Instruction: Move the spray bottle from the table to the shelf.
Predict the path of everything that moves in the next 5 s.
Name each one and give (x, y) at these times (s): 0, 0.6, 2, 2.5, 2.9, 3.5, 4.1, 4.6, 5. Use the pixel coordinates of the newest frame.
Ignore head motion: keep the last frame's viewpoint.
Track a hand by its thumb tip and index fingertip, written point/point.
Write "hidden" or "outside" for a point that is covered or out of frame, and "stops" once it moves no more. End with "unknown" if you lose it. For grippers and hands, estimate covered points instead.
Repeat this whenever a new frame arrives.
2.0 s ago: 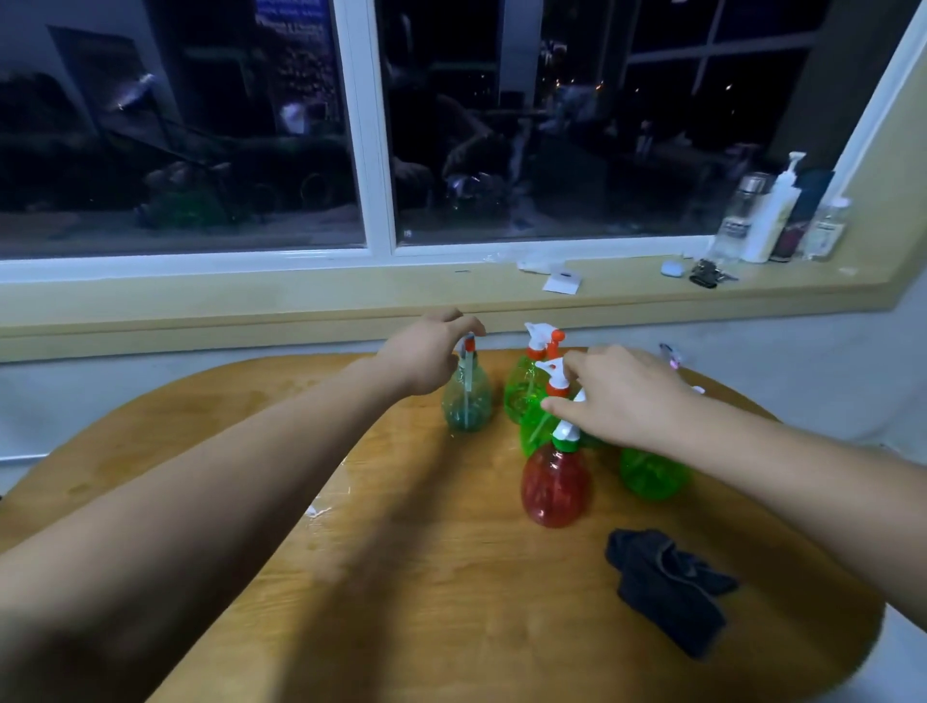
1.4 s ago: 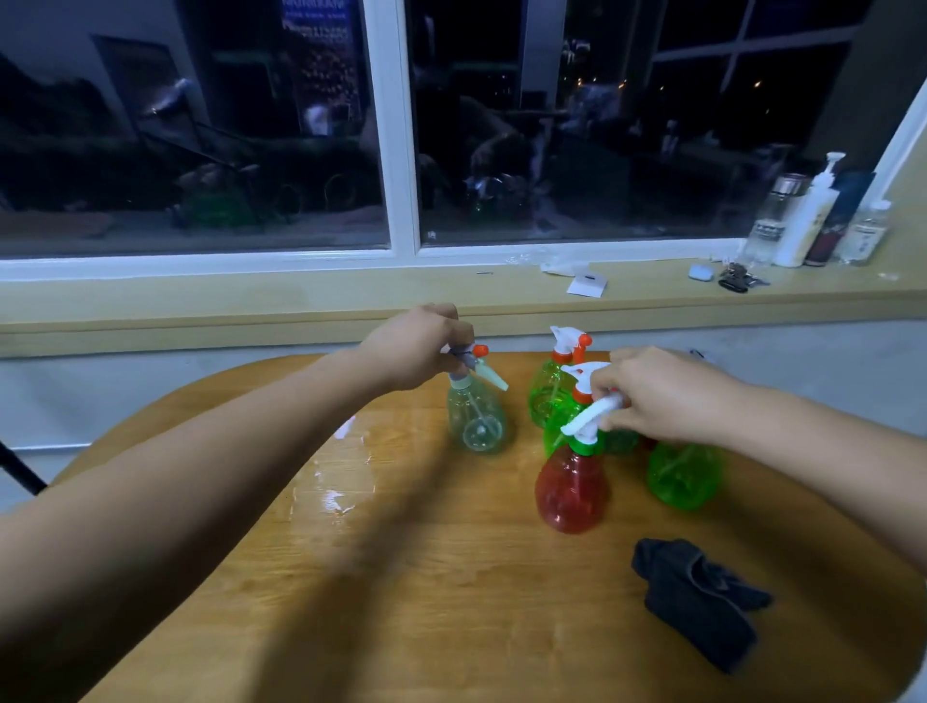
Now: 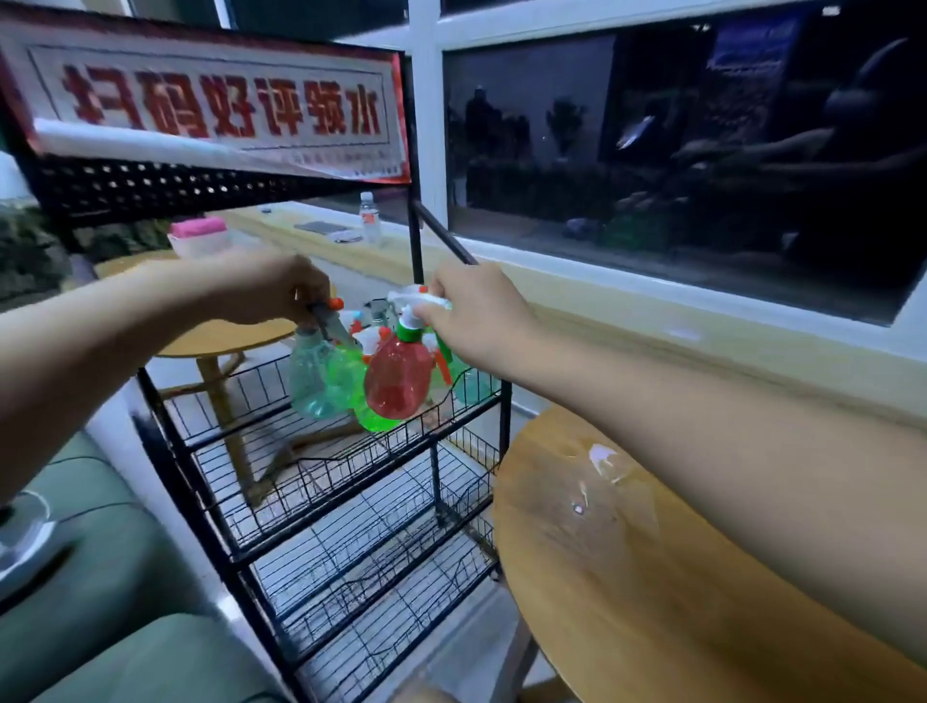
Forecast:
pale teal spray bottle with grey head and red nozzle: (319, 371) (302, 382) (294, 389) stops
red spray bottle with white head and green trigger: (398, 371) (383, 390) (408, 416) stops
green spray bottle with white head and orange trigger: outside outside outside outside outside outside outside (835, 518) (502, 418)
green spray bottle with white head and long orange trigger: outside outside outside outside outside outside outside outside (626, 465)
left hand: (309, 330)/(311, 315) (306, 345)/(308, 337) (676, 406)/(687, 370) outside outside outside outside (806, 417)/(796, 416) (493, 329)/(486, 334)
right hand: (417, 304)/(443, 310) (381, 330)/(396, 319) (796, 432)/(812, 415) outside outside outside outside outside (656, 375)/(656, 362)

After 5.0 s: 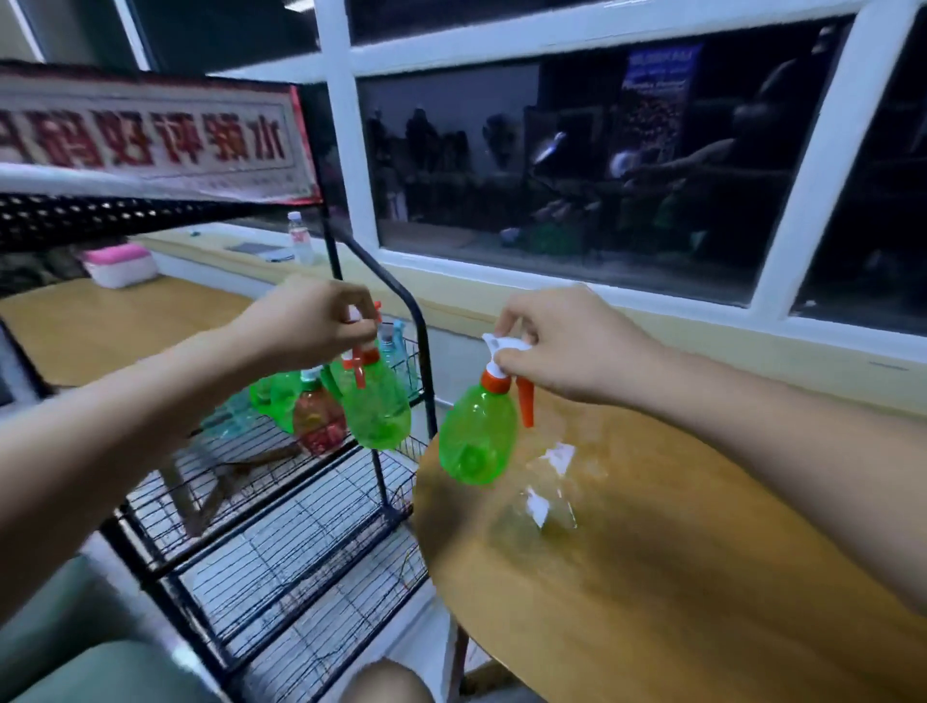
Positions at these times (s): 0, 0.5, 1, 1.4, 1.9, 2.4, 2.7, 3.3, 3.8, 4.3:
green spray bottle with white head and orange trigger: (375, 400) (236, 400) (232, 417) (233, 418) (228, 374) stops
green spray bottle with white head and long orange trigger: (479, 429) (264, 399) (256, 426) (260, 442) (259, 453) stops
lime green spray bottle with orange nozzle: outside outside outside outside outside outside outside outside outside (703, 447)
clear teal spray bottle with blue trigger: outside outside outside outside outside outside outside outside outside (772, 480)
left hand: (375, 327)/(369, 332) (240, 337)/(228, 336) (236, 358)/(229, 361) (254, 340)/(229, 339) (414, 332)/(398, 319) (732, 396)/(709, 379) outside/(907, 427) outside outside (657, 375)/(657, 368)
right hand: (496, 353)/(499, 343) (270, 330)/(278, 319) (245, 367)/(241, 350) (241, 390)/(261, 371) (407, 363)/(425, 358) (860, 415)/(865, 426) outside outside outside (837, 407)/(817, 402)

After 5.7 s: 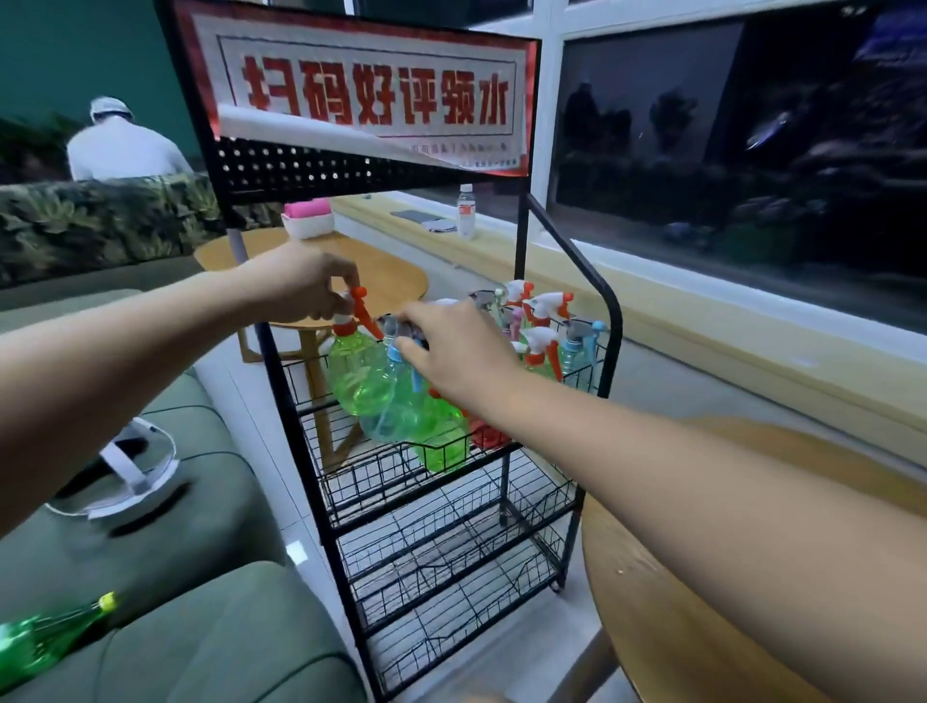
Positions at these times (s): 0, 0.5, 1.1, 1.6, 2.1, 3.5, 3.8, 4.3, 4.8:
clear teal spray bottle with blue trigger: (391, 399) (375, 418) (368, 415) (359, 422) stops
red spray bottle with grey head and pink collar: hidden hidden hidden hidden hidden hidden outside outside (700, 551)
left hand: (352, 309)/(356, 298) (355, 326)/(359, 309) (366, 326)/(382, 291) (571, 343)/(573, 325) outside outside outside outside (725, 565)/(671, 485)
right hand: (400, 333)/(395, 316) (371, 371)/(378, 356) (383, 374)/(374, 328) (642, 382)/(639, 328) outside unknown

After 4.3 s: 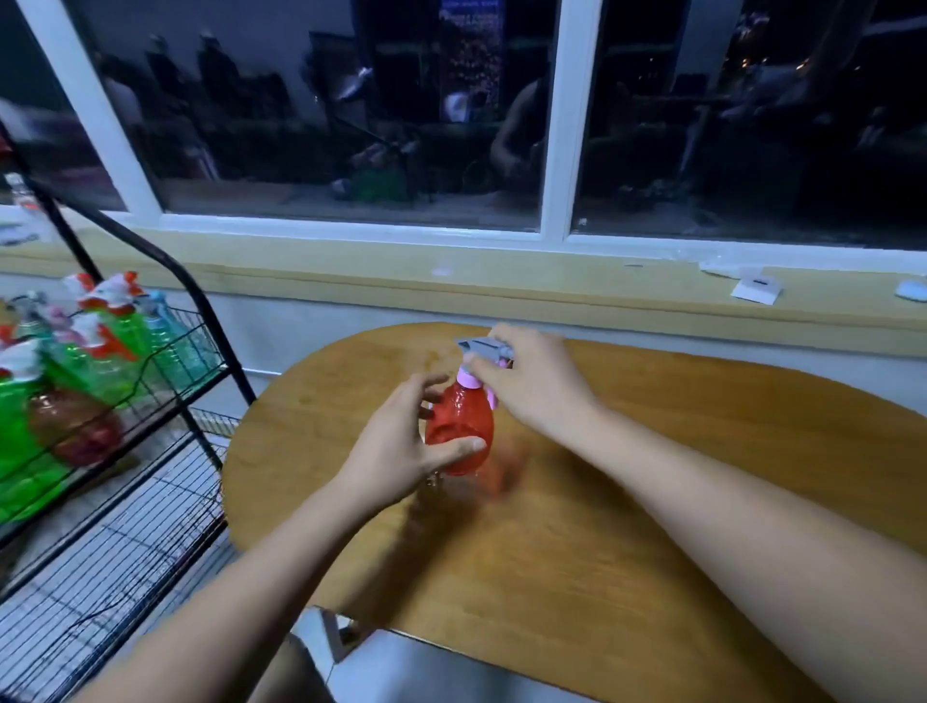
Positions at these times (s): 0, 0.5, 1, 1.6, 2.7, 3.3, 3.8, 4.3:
red spray bottle with grey head and pink collar: (459, 423) (155, 449) outside outside outside stops
left hand: (481, 445)/(449, 375) (217, 448)/(185, 409) outside outside outside outside outside outside
right hand: (469, 355)/(493, 372) (164, 372)/(200, 383) outside outside outside outside outside outside

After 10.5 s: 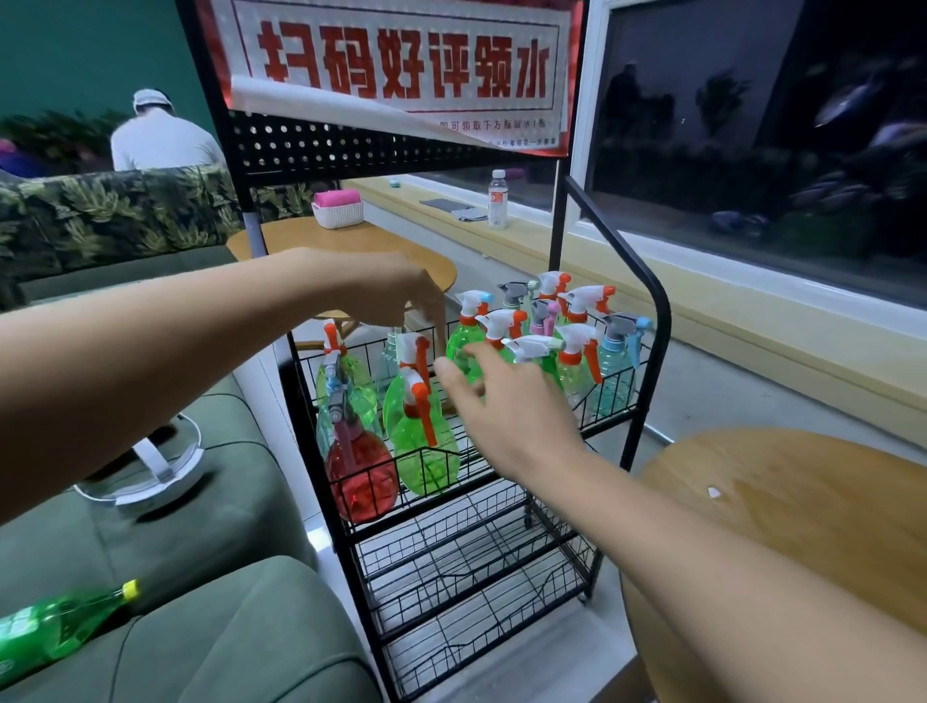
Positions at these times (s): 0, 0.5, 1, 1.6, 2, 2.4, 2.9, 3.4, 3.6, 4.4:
green spray bottle with white head and blue nozzle: (466, 339) (466, 339) (466, 339) (466, 339) (466, 339) (466, 339) (466, 339) (466, 347) (465, 349) (432, 351)
green spray bottle with white head and orange collar: (497, 345) (497, 345) (497, 345) (497, 345) (497, 345) (497, 345) (497, 345) (497, 345) (493, 363) (463, 372)
right hand: (441, 355)/(464, 344) (534, 342)/(544, 310) (440, 323)/(436, 349) (418, 331)/(409, 362) (419, 346)/(414, 372) (432, 332)/(427, 355) (487, 313)/(480, 295) (516, 312)/(517, 294) (502, 316)/(512, 317) (472, 315)/(474, 317)

